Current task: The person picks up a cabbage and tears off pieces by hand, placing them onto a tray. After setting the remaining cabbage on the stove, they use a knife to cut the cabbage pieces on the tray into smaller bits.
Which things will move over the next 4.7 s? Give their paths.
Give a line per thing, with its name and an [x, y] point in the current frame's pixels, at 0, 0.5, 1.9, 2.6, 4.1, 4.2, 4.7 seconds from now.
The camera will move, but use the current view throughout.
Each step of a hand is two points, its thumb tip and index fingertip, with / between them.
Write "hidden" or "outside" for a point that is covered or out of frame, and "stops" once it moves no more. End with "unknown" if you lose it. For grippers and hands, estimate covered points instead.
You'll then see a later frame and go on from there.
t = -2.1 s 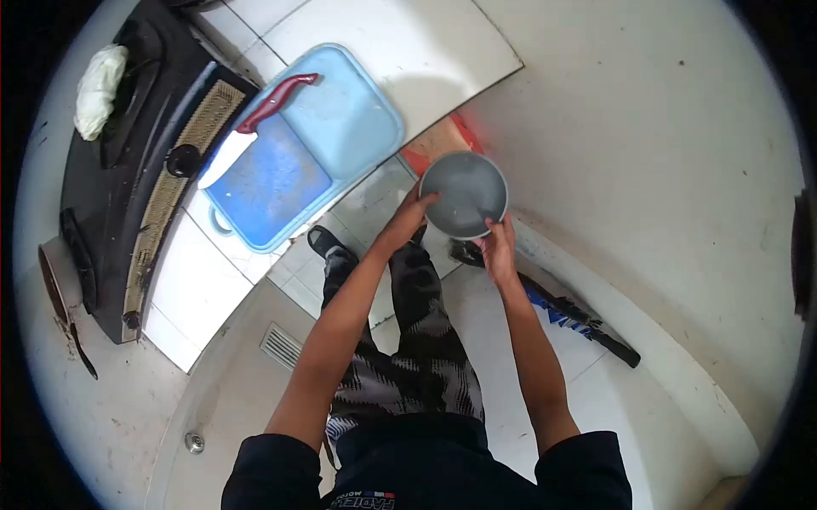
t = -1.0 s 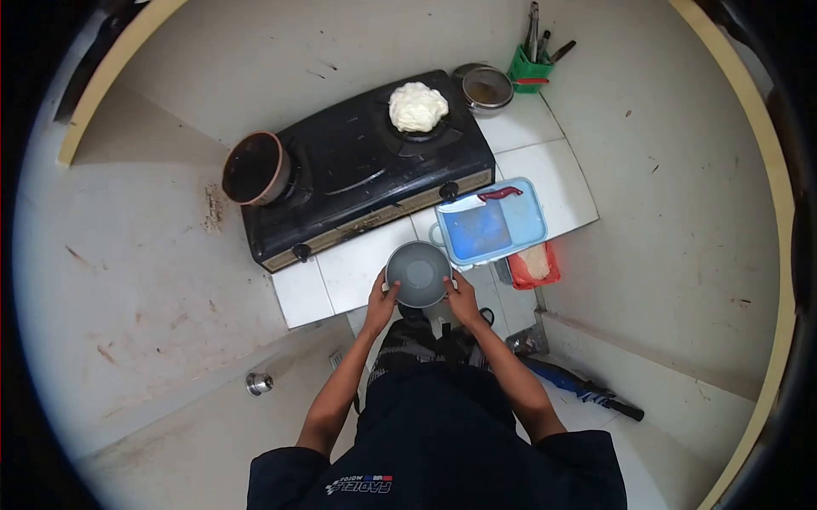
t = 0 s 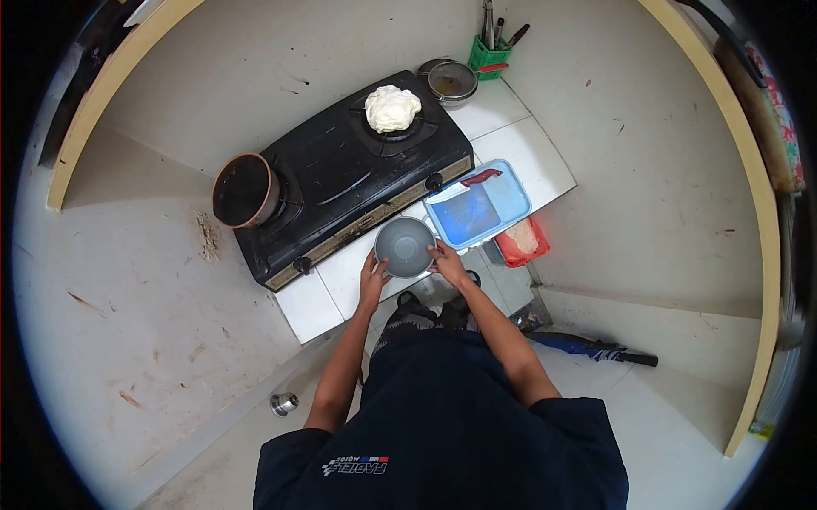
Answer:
white cabbage head: [392, 108] [392, 108] [392, 108] [391, 109] [459, 161] stops
left hand: [385, 258]/[376, 248] [405, 281]/[413, 284] [408, 187]/[411, 189] [376, 108]/[367, 108] [437, 149]/[448, 149] [440, 148]/[449, 149] [441, 144]/[451, 146]
right hand: [427, 245]/[427, 241] [482, 225]/[478, 220] [519, 173]/[519, 166] [407, 111]/[416, 103] [484, 165]/[480, 140] [486, 165]/[478, 144] [498, 150]/[495, 133]

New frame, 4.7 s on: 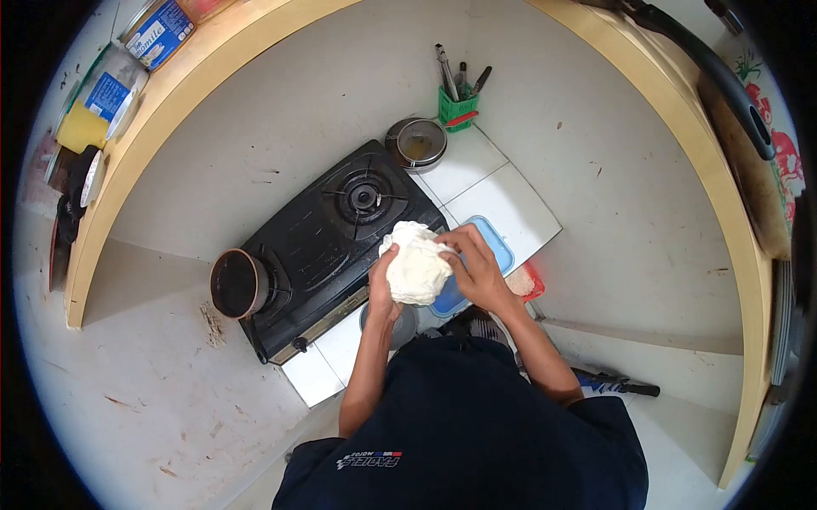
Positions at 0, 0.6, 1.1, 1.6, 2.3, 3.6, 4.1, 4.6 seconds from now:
white cabbage head: [416, 263] [405, 271] [412, 252] [418, 265] [419, 267] [433, 260] [419, 261] [396, 282]
left hand: [395, 247]/[409, 241] [393, 253]/[419, 242] [358, 252]/[419, 239] [383, 263]/[413, 256] [424, 267]/[404, 249] [435, 257]/[423, 248] [411, 258]/[407, 250] [384, 279]/[388, 274]
right hand: [446, 255]/[440, 240] [411, 267]/[399, 237] [426, 229]/[422, 216] [441, 257]/[438, 241] [440, 269]/[448, 257] [453, 268]/[460, 261] [483, 265]/[495, 258] [487, 264]/[490, 258]

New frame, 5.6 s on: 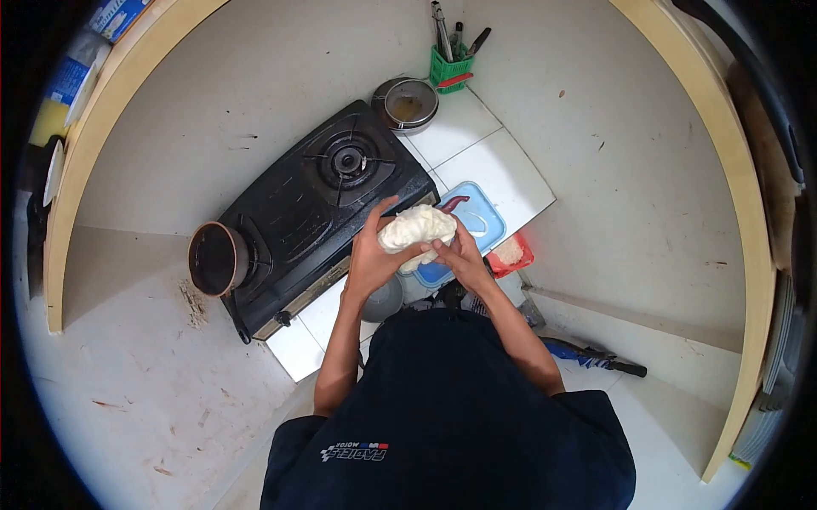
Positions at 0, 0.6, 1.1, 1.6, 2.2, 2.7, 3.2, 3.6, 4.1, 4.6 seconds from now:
white cabbage head: [416, 233] [410, 235] [399, 257] [425, 258] [414, 248] [409, 250] [439, 242] [467, 251] [488, 252] [497, 235]
left hand: [424, 246]/[397, 203] [355, 238]/[388, 210] [338, 226]/[388, 226] [397, 217]/[422, 229] [411, 239]/[405, 228] [417, 248]/[403, 231] [447, 241]/[427, 226] [475, 250]/[454, 229] [498, 251]/[480, 229] [507, 235]/[480, 212]
right hand: [434, 240]/[434, 212] [427, 260]/[437, 223] [414, 294]/[415, 241] [453, 264]/[457, 236] [441, 260]/[451, 248] [430, 263]/[440, 253] [461, 255]/[466, 244] [489, 266]/[495, 258] [509, 267]/[516, 264] [518, 254]/[520, 245]

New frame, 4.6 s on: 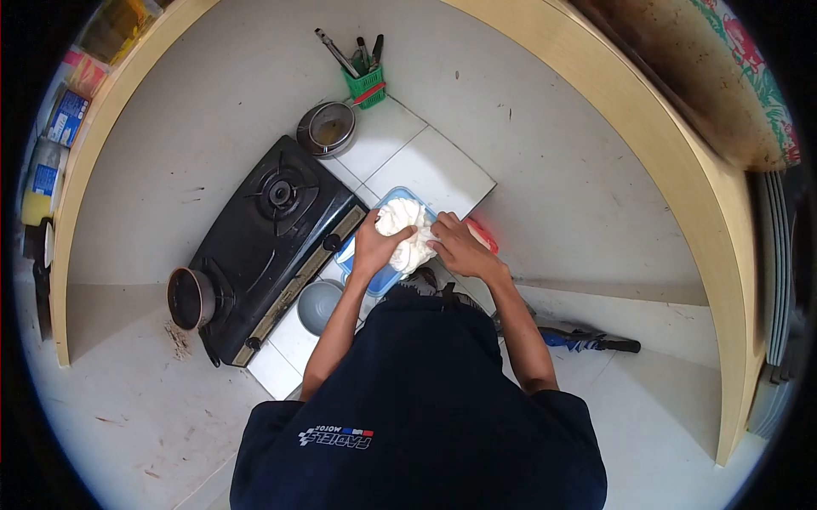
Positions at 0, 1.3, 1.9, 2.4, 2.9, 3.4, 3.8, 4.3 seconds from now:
white cabbage head: [406, 233] [386, 235] [366, 239] [367, 240] [365, 237] [370, 237] [372, 239] [374, 244]
left hand: [413, 231]/[389, 215] [393, 228]/[373, 224] [371, 233]/[353, 225] [372, 235]/[348, 226] [374, 232]/[349, 222] [377, 229]/[365, 222] [379, 231]/[363, 227] [371, 237]/[362, 229]
right hand: [431, 248]/[434, 239] [406, 239]/[412, 229] [386, 245]/[391, 236] [384, 247]/[391, 240] [384, 249]/[391, 241] [389, 243]/[394, 233] [392, 244]/[397, 234] [399, 233]/[405, 233]

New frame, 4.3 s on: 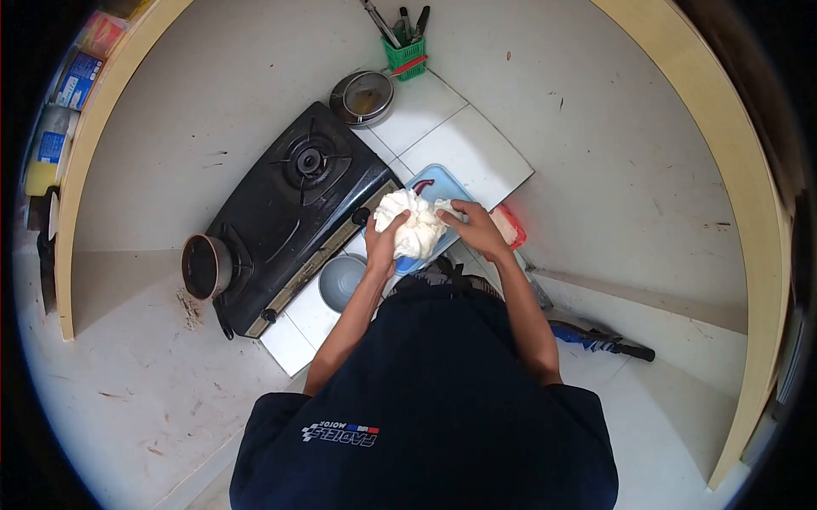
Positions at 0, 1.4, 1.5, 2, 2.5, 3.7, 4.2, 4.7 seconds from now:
white cabbage head: [410, 223] [389, 226] [388, 226] [388, 218] [387, 214] [389, 219] [386, 216] [373, 214]
left hand: [407, 215]/[397, 206] [377, 228]/[374, 203] [374, 228]/[374, 203] [369, 214]/[381, 197] [375, 207]/[385, 192] [380, 207]/[385, 198] [372, 207]/[383, 196] [340, 218]/[362, 188]
right hand: [439, 214]/[443, 215] [444, 223]/[444, 209] [443, 221]/[444, 206] [430, 220]/[427, 201] [424, 232]/[419, 218] [423, 232]/[414, 219] [428, 225]/[418, 218] [396, 250]/[424, 193]

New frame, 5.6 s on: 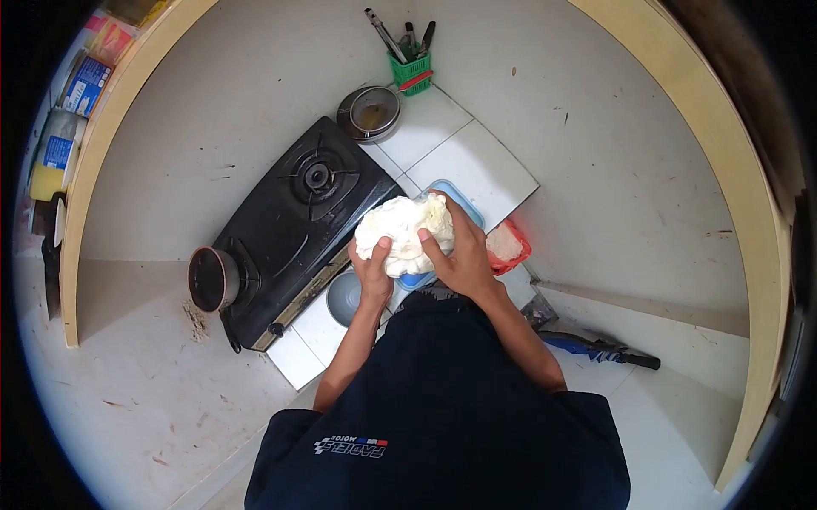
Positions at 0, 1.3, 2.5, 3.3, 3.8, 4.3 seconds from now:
white cabbage head: [405, 233] [396, 232] [406, 244] [407, 255] [412, 258] [413, 262]
left hand: [383, 237]/[382, 215] [389, 226]/[382, 216] [392, 222]/[399, 216] [386, 225]/[425, 221] [389, 222]/[422, 221] [395, 226]/[424, 229]
right hand: [421, 233]/[440, 192] [441, 237]/[431, 219] [440, 255]/[436, 234] [432, 271]/[416, 232] [448, 255]/[436, 240] [453, 261]/[444, 250]

